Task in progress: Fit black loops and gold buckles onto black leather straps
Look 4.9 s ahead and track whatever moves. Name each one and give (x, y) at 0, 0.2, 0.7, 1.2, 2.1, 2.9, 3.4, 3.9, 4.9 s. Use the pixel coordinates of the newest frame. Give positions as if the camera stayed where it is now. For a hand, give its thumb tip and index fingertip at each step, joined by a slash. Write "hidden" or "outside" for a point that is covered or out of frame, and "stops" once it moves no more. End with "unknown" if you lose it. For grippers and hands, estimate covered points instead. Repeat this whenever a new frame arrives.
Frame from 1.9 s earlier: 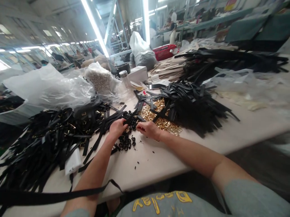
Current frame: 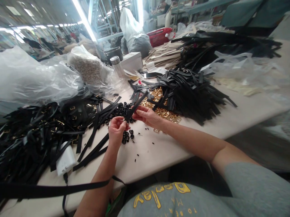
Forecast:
black leather strap: (136, 107) (141, 108) (138, 125) (134, 122) (138, 122) (135, 120) (134, 120) (141, 115) (138, 117)
small black loop: (124, 121) (136, 124) (120, 121) (124, 123) (133, 123) (129, 121) (131, 121) (137, 114) hidden
left hand: (126, 121)/(122, 118) (138, 126)/(134, 124) (118, 117)/(117, 118) (125, 120)/(123, 117) (132, 124)/(134, 123) (129, 120)/(128, 123) (128, 122)/(128, 122) (108, 146)/(108, 145) (108, 116)/(107, 117)
right hand: (135, 112)/(133, 108) (136, 108)/(133, 110) (133, 121)/(142, 131) (135, 127)/(135, 125) (134, 123)/(135, 123) (134, 122)/(134, 119) (134, 120)/(137, 120) (137, 114)/(142, 116) (135, 119)/(138, 119)

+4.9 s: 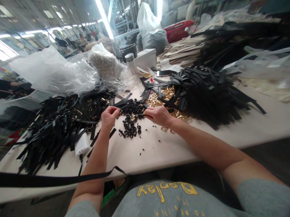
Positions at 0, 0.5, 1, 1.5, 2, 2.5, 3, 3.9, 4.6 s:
black leather strap: (147, 114) (147, 115) (145, 117) (145, 118) (147, 120) (156, 116) (156, 115) (154, 115) (150, 113)
small black loop: (119, 111) (138, 115) (139, 117) (142, 118) (143, 119) (148, 107) (148, 107) (147, 108) hidden
gold buckle: hidden hidden hidden hidden hidden hidden (164, 129) (148, 122) (143, 117)
left hand: (120, 111)/(118, 111) (137, 116)/(135, 113) (140, 116)/(138, 114) (141, 118)/(139, 116) (144, 120)/(141, 120) (140, 120)/(137, 119) (165, 132)/(165, 129) (150, 122)/(149, 122) (141, 115)/(141, 117)
right hand: (144, 116)/(147, 116) (144, 115)/(145, 116) (143, 116)/(144, 116) (142, 119)/(144, 118) (140, 126)/(140, 115) (149, 107)/(151, 108) (151, 105)/(151, 106) (148, 108)/(149, 109) (147, 115)/(145, 115)

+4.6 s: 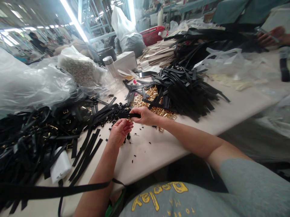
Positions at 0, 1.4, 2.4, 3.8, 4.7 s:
black leather strap: (136, 116) (136, 116) (131, 119) (129, 122) (128, 122)
gold buckle: (129, 121) (129, 120) (121, 121) (127, 122) (129, 122)
left hand: (127, 119)/(127, 121) (128, 118)/(127, 119) (120, 119)/(120, 116) (126, 121)/(125, 118) (129, 123)/(126, 122)
right hand: (133, 119)/(131, 118) (130, 118)/(131, 118) (131, 120)/(129, 121) (128, 124)/(132, 129) (128, 124)/(135, 129)

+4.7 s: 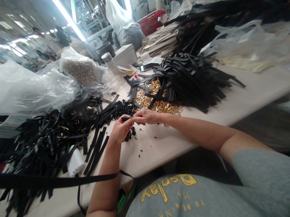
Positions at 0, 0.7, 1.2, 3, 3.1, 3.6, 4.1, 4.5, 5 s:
black leather strap: (131, 119) (131, 117) (129, 118) (134, 116) (131, 115) (133, 113) (130, 111) (128, 104) (123, 101)
gold buckle: (132, 119) (132, 117) (133, 117) (134, 114) (132, 114) (132, 111) (131, 117) (132, 114) (134, 109)
right hand: (131, 121)/(139, 125) (134, 120)/(139, 122) (136, 118)/(137, 122) (134, 117)/(141, 118) (134, 116)/(142, 118) (135, 111)/(133, 111) (129, 116)/(129, 116) (130, 113)/(127, 116) (132, 109)/(134, 115)

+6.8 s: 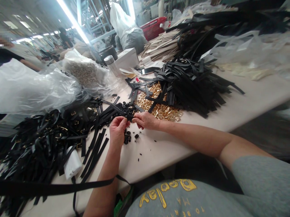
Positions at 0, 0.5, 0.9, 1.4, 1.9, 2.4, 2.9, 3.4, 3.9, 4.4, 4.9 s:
black leather strap: (123, 113) (125, 116) (127, 117) (126, 117) (127, 116) (128, 117) (130, 117) (128, 118) (128, 119) (124, 116) (125, 116)
left hand: (126, 119)/(124, 119) (129, 122)/(128, 121) (128, 123)/(129, 120) (129, 121)/(127, 120) (129, 121)/(127, 120) (130, 122)/(128, 119) (132, 123)/(130, 121) (133, 124)/(131, 122) (133, 123)/(131, 121) stops
right hand: (132, 120)/(136, 124) (133, 123)/(138, 125) (133, 124)/(138, 127) (133, 123)/(137, 126) (135, 122)/(139, 125) (134, 122)/(139, 126) (135, 122)/(142, 124) (134, 125)/(137, 128) (136, 125)/(138, 128) (134, 124)/(132, 127) (132, 125)/(131, 126)

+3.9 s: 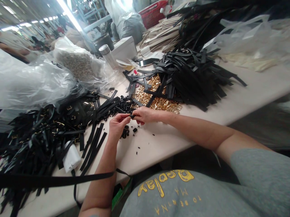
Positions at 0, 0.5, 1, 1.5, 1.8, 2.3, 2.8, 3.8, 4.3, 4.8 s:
black leather strap: (126, 113) (122, 110) (123, 110) (116, 112) (116, 112) (119, 111) (63, 118) hidden hidden hidden
gold buckle: (134, 116) (132, 116) (131, 114) (132, 111) (132, 112) (132, 110) hidden hidden hidden hidden
black leather strap: (158, 92) (158, 92) (158, 92) (158, 92) (158, 92) (158, 92) hidden hidden (147, 95) (132, 108)
left hand: (130, 117)/(129, 115) (130, 117)/(129, 115) (132, 116)/(128, 113) (117, 111)/(117, 115) (126, 113)/(123, 113) (128, 112)/(128, 114) (56, 118)/(55, 122) (120, 115)/(118, 111) (120, 115)/(119, 111) (125, 116)/(125, 112)
right hand: (134, 119)/(136, 122) (132, 118)/(130, 121) (130, 119)/(129, 120) (130, 114)/(131, 115) (130, 114)/(131, 116) (128, 114)/(127, 109) (132, 112)/(129, 107) (147, 98)/(144, 101) (150, 93)/(149, 94) (137, 103)/(132, 104)

